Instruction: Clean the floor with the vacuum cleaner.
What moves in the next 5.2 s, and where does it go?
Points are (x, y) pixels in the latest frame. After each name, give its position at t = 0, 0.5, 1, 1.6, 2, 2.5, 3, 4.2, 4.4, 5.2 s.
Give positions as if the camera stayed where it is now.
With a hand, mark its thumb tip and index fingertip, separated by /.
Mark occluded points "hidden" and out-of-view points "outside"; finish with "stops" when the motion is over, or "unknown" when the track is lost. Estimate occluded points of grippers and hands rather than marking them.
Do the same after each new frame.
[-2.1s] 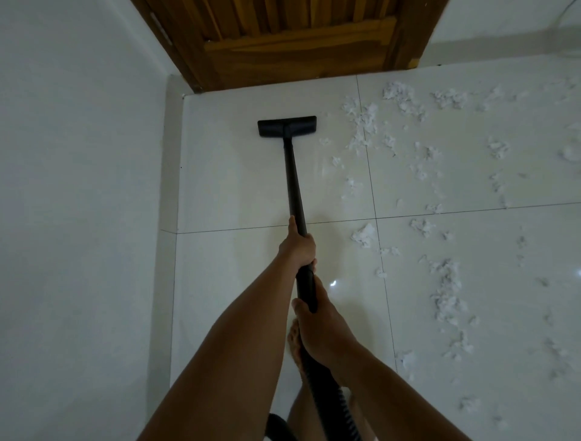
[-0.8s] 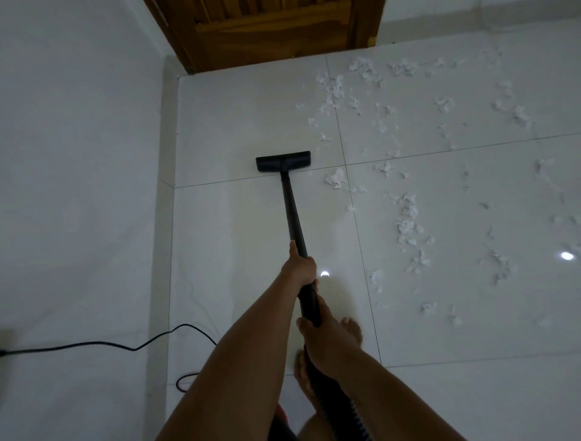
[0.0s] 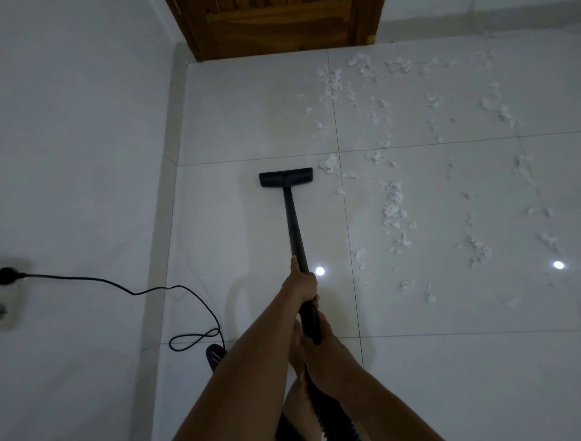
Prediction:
black vacuum wand with floor nozzle and hose: (296, 244) (299, 248) (310, 271) (330, 318) (361, 319) (372, 300) (384, 313) (398, 323) (399, 319) (397, 310)
left hand: (309, 276)/(292, 256) (311, 278)/(293, 258) (321, 302)/(302, 277) (340, 346)/(318, 319) (371, 348)/(347, 320) (382, 332)/(359, 306) (389, 336)/(367, 313) (400, 344)/(378, 320) (401, 341)/(379, 317) (401, 334)/(379, 312)
right hand: (298, 332)/(310, 301) (302, 336)/(314, 304) (318, 369)/(324, 334) (335, 440)/(344, 394) outside/(385, 396) (390, 420)/(393, 379) (402, 424)/(406, 387) (419, 436)/(420, 400) (423, 433)/(421, 397) (424, 421)/(422, 383)

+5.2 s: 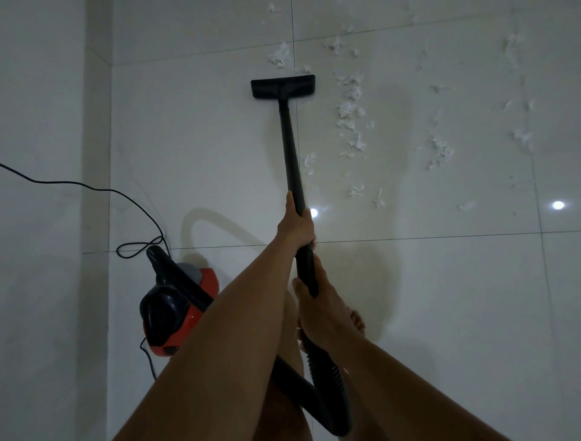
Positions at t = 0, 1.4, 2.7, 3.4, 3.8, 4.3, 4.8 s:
black vacuum wand with floor nozzle and hose: (293, 178) (260, 86) outside outside outside outside outside
left hand: (305, 211)/(288, 192) (275, 126)/(262, 112) (272, 37)/(258, 29) outside outside outside outside
right hand: (297, 278)/(306, 247) (251, 164)/(267, 142) (252, 43)/(264, 30) outside outside outside outside

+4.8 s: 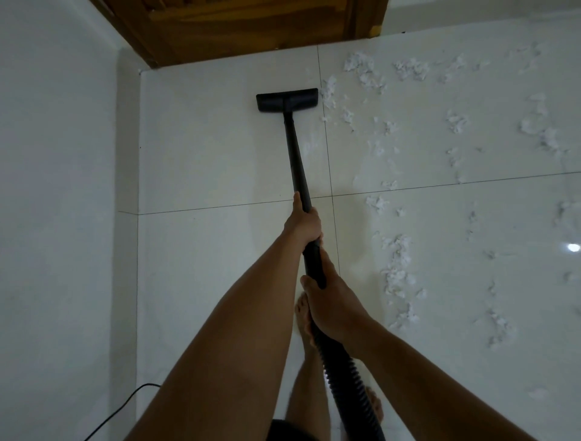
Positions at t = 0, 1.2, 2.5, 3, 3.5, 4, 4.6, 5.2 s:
black vacuum wand with floor nozzle and hose: (299, 184) (299, 189) (330, 300) (322, 330) (318, 383) outside outside outside
left hand: (312, 210)/(295, 193) (306, 206)/(291, 190) (340, 321)/(321, 298) (330, 344)/(312, 321) (327, 387)/(310, 360) outside/(315, 414) outside outside
right hand: (303, 276)/(314, 239) (300, 269)/(314, 239) (342, 418)/(353, 377) outside/(341, 406) outside outside outside outside

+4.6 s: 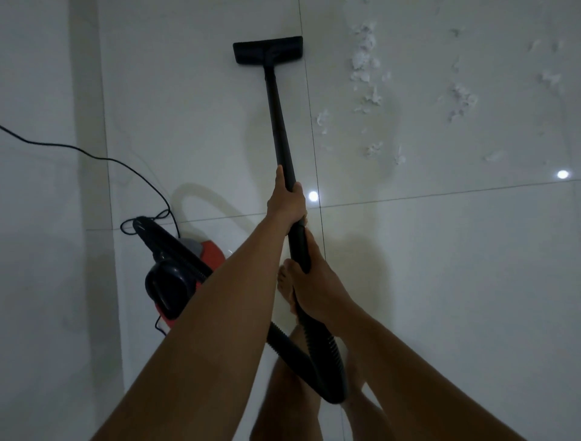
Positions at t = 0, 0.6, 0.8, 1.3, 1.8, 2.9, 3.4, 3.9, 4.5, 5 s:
black vacuum wand with floor nozzle and hose: (282, 155) (290, 223) (289, 217) (277, 206) (288, 257) (362, 359) (370, 321) (360, 232) (339, 127) (334, 56)
red and black vacuum canister: (181, 280) (193, 290) (195, 290) (194, 286) (198, 294) (209, 331) (211, 329) (210, 324) (200, 311) (195, 282)
left hand: (296, 186)/(277, 167) (305, 250)/(285, 228) (303, 245)/(282, 222) (293, 238)/(273, 215) (303, 284)/(282, 257) (372, 375)/(341, 337) (377, 342)/(348, 308) (369, 262)/(343, 235) (351, 173)/(328, 151) (348, 106)/(324, 91)
right hand: (284, 260)/(299, 223) (298, 343)/(313, 300) (295, 336)/(311, 293) (279, 326)/(297, 284) (289, 398)/(299, 348) outside outside/(401, 430) (381, 378)/(375, 332) (354, 243)/(364, 204) (345, 158)/(351, 132)

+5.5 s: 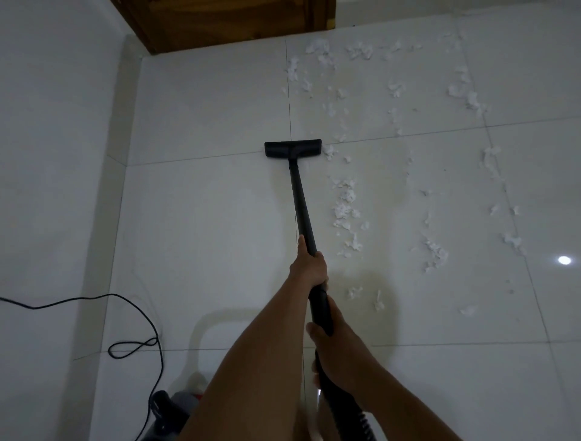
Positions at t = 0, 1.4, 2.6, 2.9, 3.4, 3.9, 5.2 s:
black vacuum wand with floor nozzle and hose: (304, 223) (283, 99) (276, 49) (275, 43) (275, 40) (274, 38) outside
left hand: (318, 253)/(300, 234) (295, 134)/(282, 125) (287, 86)/(276, 80) (286, 81)/(275, 75) (285, 76)/(274, 70) (284, 74)/(274, 69) (273, 41)/(263, 35)
right hand: (308, 323)/(318, 288) (281, 153)/(291, 138) (273, 86)/(283, 78) (269, 80)/(281, 73) (269, 78)/(281, 70) (268, 74)/(278, 68) (251, 16)/(257, 22)

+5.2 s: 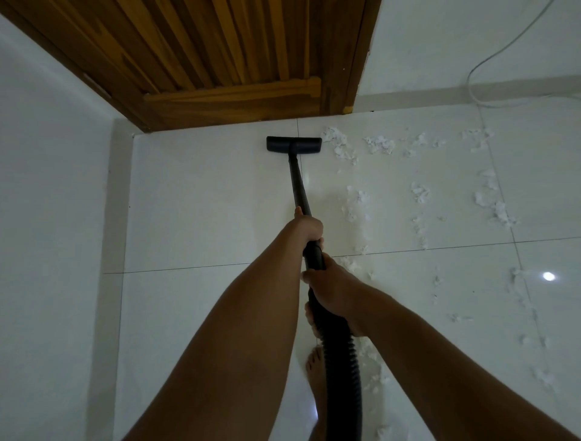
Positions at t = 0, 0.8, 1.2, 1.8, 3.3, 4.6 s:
black vacuum wand with floor nozzle and hose: (302, 202) (315, 220) (314, 218) (315, 203) (328, 205) (356, 318)
right hand: (304, 276)/(304, 257) (328, 300)/(325, 276) (330, 297)/(325, 280) (322, 275)/(320, 255) (335, 281)/(330, 264) (376, 434)/(375, 380)

